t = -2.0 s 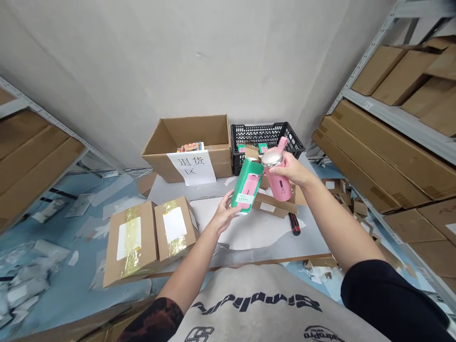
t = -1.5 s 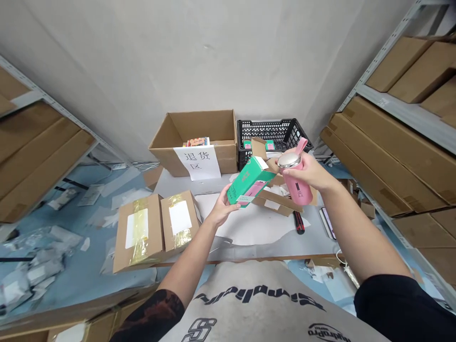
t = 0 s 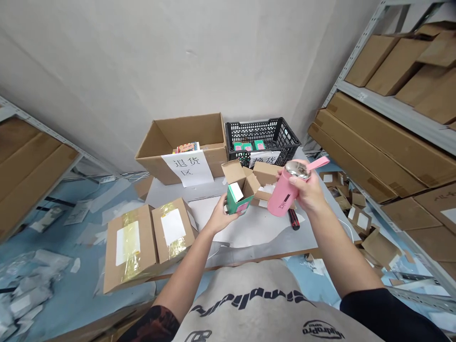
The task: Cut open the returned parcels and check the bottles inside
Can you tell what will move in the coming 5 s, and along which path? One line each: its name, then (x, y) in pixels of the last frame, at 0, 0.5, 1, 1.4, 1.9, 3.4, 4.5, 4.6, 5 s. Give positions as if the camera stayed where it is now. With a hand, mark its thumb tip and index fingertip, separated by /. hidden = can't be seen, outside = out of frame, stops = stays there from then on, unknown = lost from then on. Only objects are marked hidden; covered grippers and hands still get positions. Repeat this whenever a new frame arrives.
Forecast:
pink bottle with steel lid: (286, 189) (283, 175) (276, 181) (268, 183) (254, 184) (248, 190) (244, 188) hidden hidden
green product box: (240, 193) (238, 197) (245, 199) (241, 205) (240, 203) (238, 194) (235, 195) (235, 197) (238, 199)
right hand: (289, 178)/(290, 165) (301, 160)/(297, 140) (265, 189)/(285, 154) (276, 173)/(284, 153) (247, 190)/(254, 163) (260, 189)/(260, 177) (240, 202)/(236, 183) (240, 200)/(236, 190) (243, 195)/(242, 172)

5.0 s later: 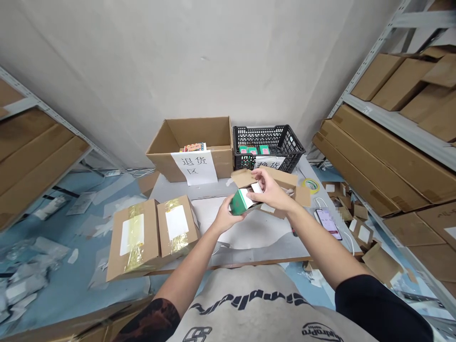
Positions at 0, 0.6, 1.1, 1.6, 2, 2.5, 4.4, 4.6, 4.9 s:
green product box: (244, 199) (247, 204) (248, 209) (248, 207) (246, 205) (243, 199) (273, 156) (274, 150) (273, 151)
left hand: (246, 214)/(239, 196) (250, 223)/(245, 200) (250, 223)/(247, 201) (248, 221)/(246, 200) (246, 220)/(243, 199) (242, 216)/(239, 196) (282, 148)/(279, 146) (272, 147)/(270, 143) (242, 176)/(238, 177)
right hand: (249, 195)/(250, 173) (244, 205)/(246, 196) (248, 200)/(243, 182) (251, 197)/(242, 194) stops

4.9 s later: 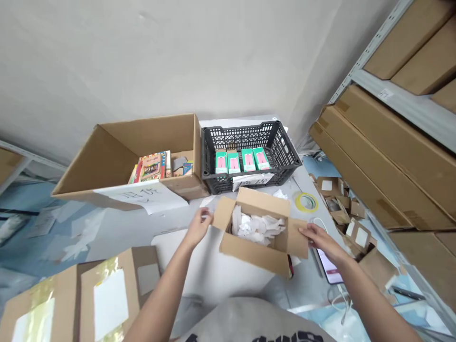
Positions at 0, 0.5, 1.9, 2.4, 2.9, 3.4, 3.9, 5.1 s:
open carton with white packing paper: (259, 231) (378, 193) hidden hidden hidden hidden hidden hidden
small yellow-taped parcel: (120, 294) (120, 294) (132, 289) (207, 255) (220, 257) (221, 262) (216, 262) (218, 265)
left hand: (212, 214)/(209, 211) (219, 236)/(221, 210) outside/(87, 317) (185, 298)/(179, 263) (205, 261)/(204, 243) (200, 279)/(200, 256) (181, 292)/(189, 271) unknown
right hand: (299, 227)/(299, 222) (437, 223)/(442, 223) (126, 315)/(136, 294) (210, 284)/(219, 260) (226, 257)/(228, 248) (229, 275)/(232, 259) (240, 279)/(237, 273) (230, 287)/(231, 273)

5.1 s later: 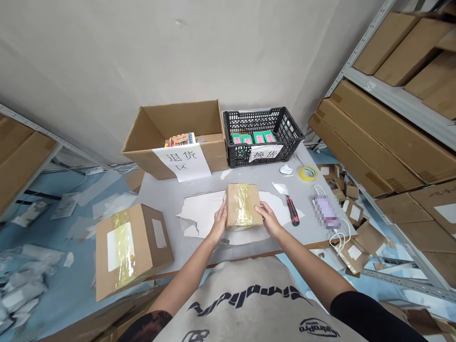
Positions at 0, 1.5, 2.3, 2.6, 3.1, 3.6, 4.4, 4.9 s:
small yellow-taped parcel: (244, 205) (246, 214) (243, 201) (243, 199) (241, 201) stops
red and black utility knife: (292, 210) (292, 210) (292, 210) (292, 210) (292, 205) (289, 215) (281, 199) (281, 219)

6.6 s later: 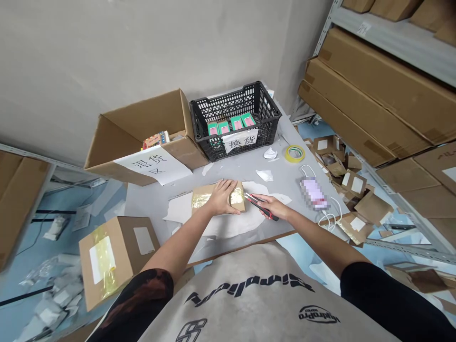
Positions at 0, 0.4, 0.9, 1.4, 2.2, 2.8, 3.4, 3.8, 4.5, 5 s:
small yellow-taped parcel: (218, 199) (217, 199) (218, 199) (218, 200) (204, 212) (206, 208) (208, 205) stops
red and black utility knife: (261, 207) (263, 214) (257, 202) (263, 215) (220, 221) (244, 202) (247, 199) (245, 196) (248, 206) (249, 201)
left hand: (240, 216)/(238, 183) (239, 214)/(237, 181) (237, 217)/(238, 183) (237, 216)/(238, 183) (209, 204)/(193, 188) (225, 220)/(221, 187) (224, 220)/(224, 186) (225, 220)/(224, 186) (226, 219)/(225, 185) (206, 211)/(197, 198)
right hand: (257, 201)/(252, 193) (260, 208)/(254, 200) (255, 198)/(252, 189) (260, 210)/(254, 202) (222, 212)/(225, 202) (243, 198)/(240, 190) (245, 197)/(240, 190) (243, 196)/(238, 190) (245, 204)/(241, 198) (250, 196)/(248, 187)

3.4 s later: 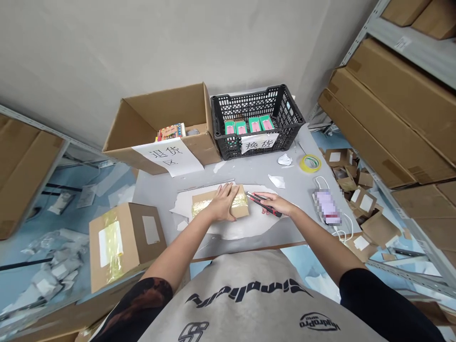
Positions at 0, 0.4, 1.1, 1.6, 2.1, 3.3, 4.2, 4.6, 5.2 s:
small yellow-taped parcel: (220, 204) (219, 204) (220, 203) (220, 201) (219, 207) (227, 212) stops
red and black utility knife: (264, 205) (264, 201) (266, 212) (270, 207) (250, 209) (215, 208) (215, 210) (220, 210) (239, 209)
left hand: (234, 221)/(238, 187) (235, 222)/(238, 187) (237, 221)/(240, 187) (218, 210)/(210, 196) (198, 209)/(197, 207) (204, 215)/(205, 214) stops
right hand: (259, 201)/(253, 193) (258, 200)/(252, 193) (259, 210)/(254, 202) (266, 202)/(263, 192) (247, 205)/(250, 194) (217, 210)/(208, 205) (219, 210)/(208, 209) (224, 210)/(213, 208) (244, 209)/(231, 207)

